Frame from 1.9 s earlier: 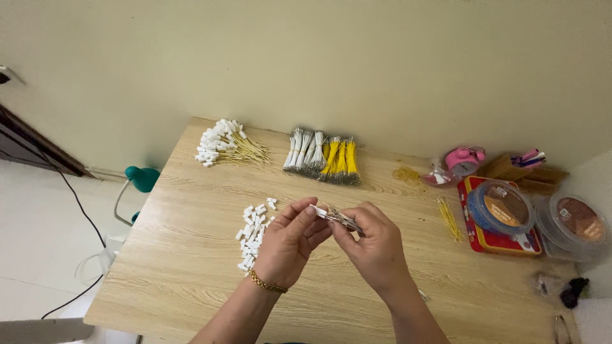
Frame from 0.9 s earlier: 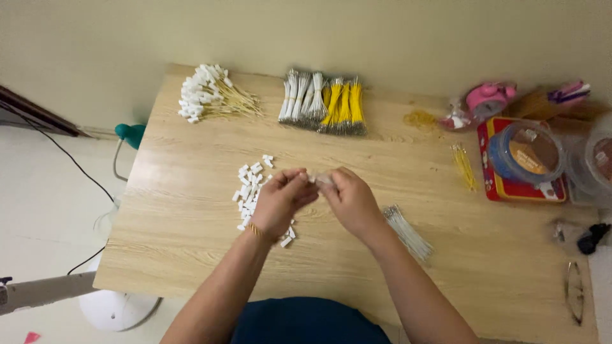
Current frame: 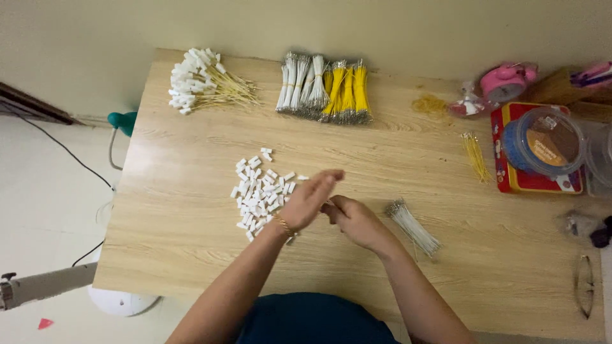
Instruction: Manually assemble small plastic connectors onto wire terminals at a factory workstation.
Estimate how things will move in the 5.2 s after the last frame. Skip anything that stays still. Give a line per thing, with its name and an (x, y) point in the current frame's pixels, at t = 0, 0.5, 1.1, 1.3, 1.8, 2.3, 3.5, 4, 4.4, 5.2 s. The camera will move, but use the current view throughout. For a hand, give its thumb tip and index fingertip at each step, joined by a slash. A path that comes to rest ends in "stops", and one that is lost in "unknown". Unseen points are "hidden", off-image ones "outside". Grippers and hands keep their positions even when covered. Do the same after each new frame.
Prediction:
handful of white wires: (331, 203) (350, 204) (338, 204) (338, 210) (336, 214) (326, 212) (329, 176) (332, 208) (332, 209) (353, 210)
white plastic connector: hidden hidden (306, 204) (300, 210) (306, 218) (310, 214) (302, 177) stops
left hand: (334, 177)/(344, 173) (290, 207)/(291, 199) (301, 204)/(306, 191) (293, 206)/(301, 193) (298, 212)/(303, 202) (304, 211)/(305, 205) (286, 192)/(285, 184) (270, 166)/(270, 153) (260, 158)/(258, 158) (302, 206)/(309, 188)
right hand: (330, 209)/(326, 214) (337, 207)/(337, 208) (327, 213)/(327, 209) (328, 219)/(329, 215) (322, 227)/(327, 225) (317, 221)/(324, 225) (325, 179)/(325, 179) (319, 211)/(320, 215) (322, 216)/(321, 218) (335, 220)/(336, 218)

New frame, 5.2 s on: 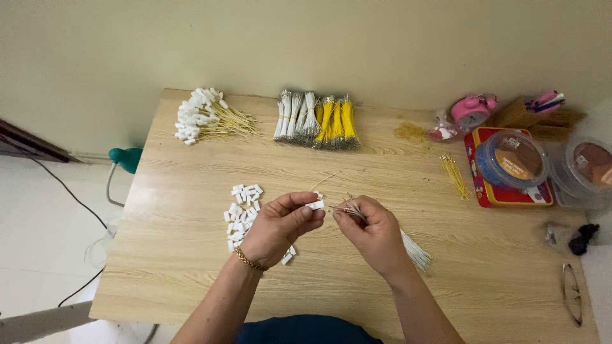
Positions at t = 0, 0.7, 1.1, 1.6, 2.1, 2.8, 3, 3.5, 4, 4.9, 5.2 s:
handful of white wires: (352, 210) (351, 214) (347, 216) (341, 216) (335, 214) (362, 201) (349, 221) (338, 214) (328, 214) stops
white plastic connector: (315, 204) (312, 209) (310, 212) (315, 216) (317, 217) (307, 201) stops
left hand: (309, 210)/(314, 196) (300, 207)/(309, 198) (298, 211)/(308, 202) (305, 216)/(313, 208) (309, 215)/(315, 210) (294, 221)/(293, 215) (291, 245)/(287, 237) (301, 217)/(304, 212) (303, 221)/(307, 221) (285, 208)/(299, 207) (292, 214)/(301, 206)
right hand: (337, 218)/(338, 217) (339, 222)/(340, 219) (332, 224)/(338, 221) (330, 223)/(335, 225) (329, 221)/(330, 222) (354, 201)/(351, 197) (340, 217)/(335, 214) (323, 217)/(324, 216) (313, 228)/(312, 221) (316, 219)/(314, 220) (317, 223)/(316, 224)

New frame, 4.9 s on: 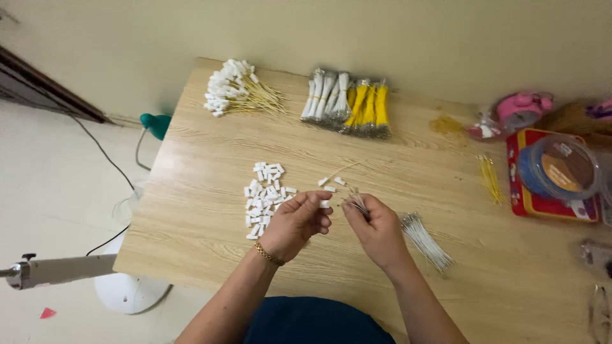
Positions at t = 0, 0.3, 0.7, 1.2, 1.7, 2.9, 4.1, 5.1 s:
handful of white wires: (359, 204) (360, 207) (361, 208) (352, 206) (347, 199) (368, 204) (357, 208) (356, 183)
white plastic connector: (324, 204) (329, 206) (331, 206) (331, 208) (334, 198) (328, 191) stops
white plastic connector: hidden hidden hidden hidden hidden (327, 206) (332, 203) (327, 192)
left hand: (314, 194)/(327, 194) (320, 201)/(329, 194) (323, 207)/(330, 196) (325, 209)/(329, 199) (331, 198)/(334, 190) (323, 196)/(325, 192) (320, 191)/(323, 203) (282, 174)/(276, 174)
right hand: (346, 209)/(343, 209) (347, 214)/(345, 214) (347, 215)/(347, 215) (341, 216)/(342, 215) (350, 205)/(346, 204) (349, 209)/(349, 207) (350, 214)/(350, 212) (360, 187)/(355, 187)

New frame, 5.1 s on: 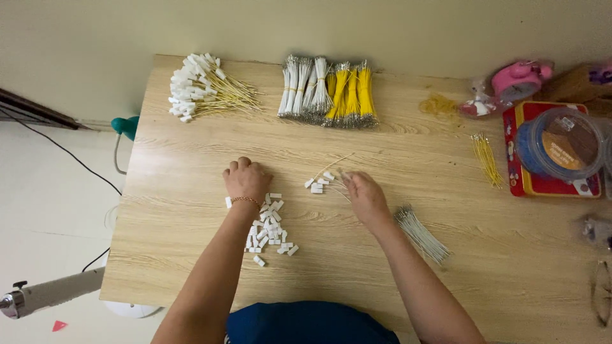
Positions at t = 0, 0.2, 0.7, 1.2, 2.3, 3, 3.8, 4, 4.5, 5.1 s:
handful of white wires: (345, 178) (354, 172) (342, 211) (337, 217) (336, 220) (321, 206) (331, 189) (332, 194) (335, 220) (334, 230)
white plastic connector: hidden hidden hidden (314, 223) (308, 216) (310, 206) stops
white plastic connector: hidden hidden hidden hidden hidden hidden hidden (290, 188) (301, 220) (310, 225)
left hand: (265, 172)/(258, 171) (266, 176)/(261, 167) (312, 206)/(313, 194) (307, 210)/(310, 202) (300, 209)/(302, 197) (305, 205)/(304, 199) (282, 196)/(277, 187) (288, 192)/(291, 175) (299, 222)/(305, 198) (299, 222)/(310, 211)
right hand: (350, 182)/(345, 182) (347, 178)/(349, 171) (328, 221)/(328, 218) (323, 221)/(322, 216) (327, 225)/(326, 222) (317, 211)/(321, 212) (327, 196)/(323, 191) (325, 204)/(321, 196) (327, 228)/(325, 220) (332, 238)/(329, 232)

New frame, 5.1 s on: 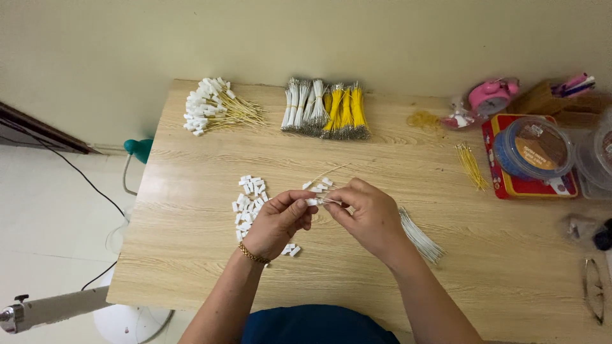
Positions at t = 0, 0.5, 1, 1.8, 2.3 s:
handful of white wires: (332, 201) (330, 198) (319, 184) (334, 198) (334, 201)
white plastic connector: (312, 202) (312, 199) (304, 183) (304, 188) hidden
left hand: (302, 201)/(312, 194) (303, 197)/(311, 193) (302, 187)/(300, 181) (299, 252)/(295, 244) (309, 198)/(314, 190)
right hand: (330, 207)/(328, 203) (327, 206)/(327, 204) (318, 190)/(317, 190) (333, 200)/(331, 198) (326, 207)/(326, 202)

